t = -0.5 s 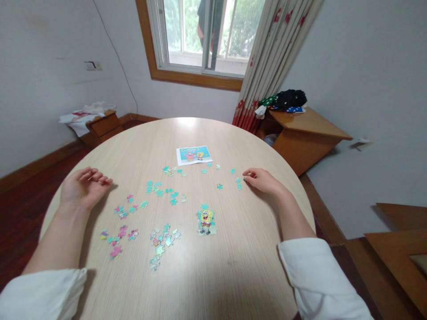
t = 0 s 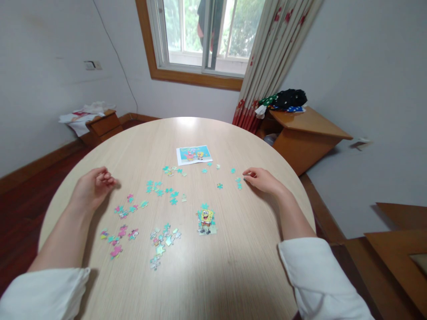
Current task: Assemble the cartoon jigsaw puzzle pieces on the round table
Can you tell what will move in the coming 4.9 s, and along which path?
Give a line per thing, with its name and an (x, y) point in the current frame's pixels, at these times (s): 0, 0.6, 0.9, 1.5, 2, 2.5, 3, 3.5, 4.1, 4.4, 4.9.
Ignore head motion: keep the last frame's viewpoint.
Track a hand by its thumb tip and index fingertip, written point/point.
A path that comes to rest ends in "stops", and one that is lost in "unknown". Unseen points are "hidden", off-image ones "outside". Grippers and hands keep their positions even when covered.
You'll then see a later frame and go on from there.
teal puzzle piece: (169, 190) (169, 190) (169, 190) (169, 190) (170, 190) (169, 190) (170, 190) (168, 182) (166, 184) (166, 183) (154, 179)
left hand: (108, 171)/(105, 172) (163, 182)/(162, 184) (164, 183)/(163, 185) (164, 184)/(163, 186) (169, 189)/(167, 188) (168, 190)/(166, 191) (169, 190)/(165, 192) (167, 183)/(168, 184) (167, 184)/(169, 181) (167, 184)/(169, 182) (155, 179)/(156, 177)

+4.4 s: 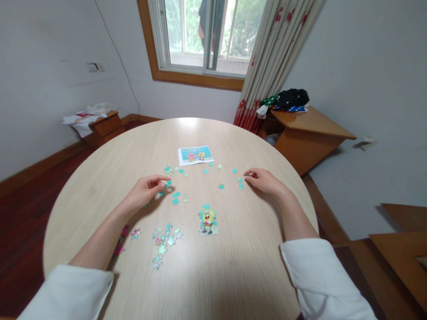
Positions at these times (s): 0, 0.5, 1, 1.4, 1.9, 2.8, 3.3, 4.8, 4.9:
teal puzzle piece: (168, 183) (156, 179) (140, 176) (130, 178) hidden hidden hidden (135, 180) (135, 180)
teal puzzle piece: hidden hidden (152, 190) (152, 190) (152, 190) (152, 189) (155, 183) (212, 207) (212, 206)
left hand: (169, 185)/(170, 182) (157, 179)/(157, 178) (140, 177)/(139, 175) (130, 178)/(129, 177) (137, 178)/(135, 178) (154, 192)/(150, 188) (160, 185)/(153, 183) (195, 215)/(195, 210) (194, 218)/(197, 213)
right hand: (246, 177)/(243, 177) (245, 177)/(243, 177) (245, 177)/(243, 177) (245, 177)/(243, 177) (245, 177)/(243, 177) (245, 177)/(243, 177) (244, 172)/(241, 175) (210, 203)/(208, 205) (210, 204)/(208, 206)

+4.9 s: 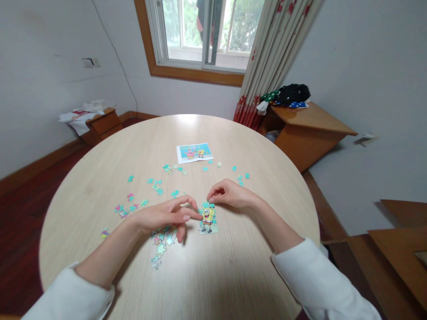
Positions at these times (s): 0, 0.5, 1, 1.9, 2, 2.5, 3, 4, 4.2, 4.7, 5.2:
left hand: (193, 217)/(196, 212) (192, 219)/(197, 213) (192, 219)/(197, 213) (191, 220)/(197, 214) (191, 222)/(197, 215) (182, 202)/(181, 202) (160, 176)/(152, 176) (148, 171)/(138, 176) (141, 170)/(130, 178) (129, 169)/(124, 173) (128, 170)/(125, 173)
right hand: (209, 202)/(207, 204) (209, 202)/(207, 205) (210, 203)/(208, 205) (210, 203)/(206, 202) (210, 203)/(206, 202) (209, 191)/(205, 192) stops

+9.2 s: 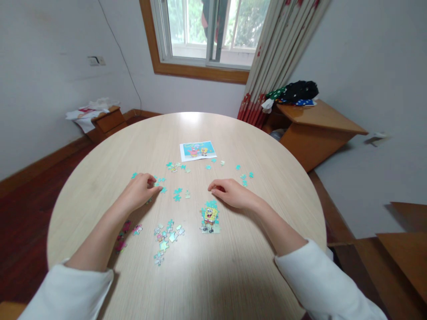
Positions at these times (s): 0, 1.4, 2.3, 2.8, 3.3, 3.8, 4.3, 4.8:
teal and light green puzzle piece: (157, 184) (161, 182) (206, 193) (208, 199) stops
left hand: (161, 186)/(156, 184) (163, 184)/(159, 183) (195, 197)/(195, 201) (199, 216)/(208, 213) stops
right hand: (214, 191)/(208, 194) (213, 189)/(207, 193) (204, 189)/(201, 194) (206, 194)/(202, 198) stops

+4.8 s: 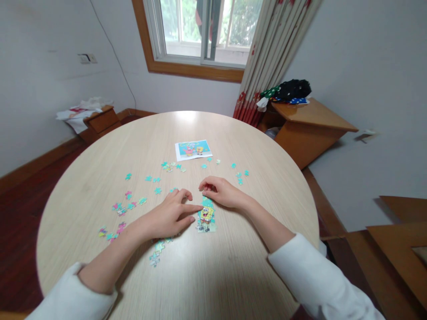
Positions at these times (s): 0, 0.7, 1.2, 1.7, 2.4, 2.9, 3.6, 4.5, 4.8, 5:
left hand: (194, 218)/(205, 212) (194, 218)/(205, 211) (195, 219)/(204, 213) (191, 206)/(198, 197) (172, 186)/(173, 189) (172, 185)/(170, 187) (171, 192)/(169, 193) (170, 194)/(169, 195) (173, 191)/(168, 195) (176, 191)/(169, 195)

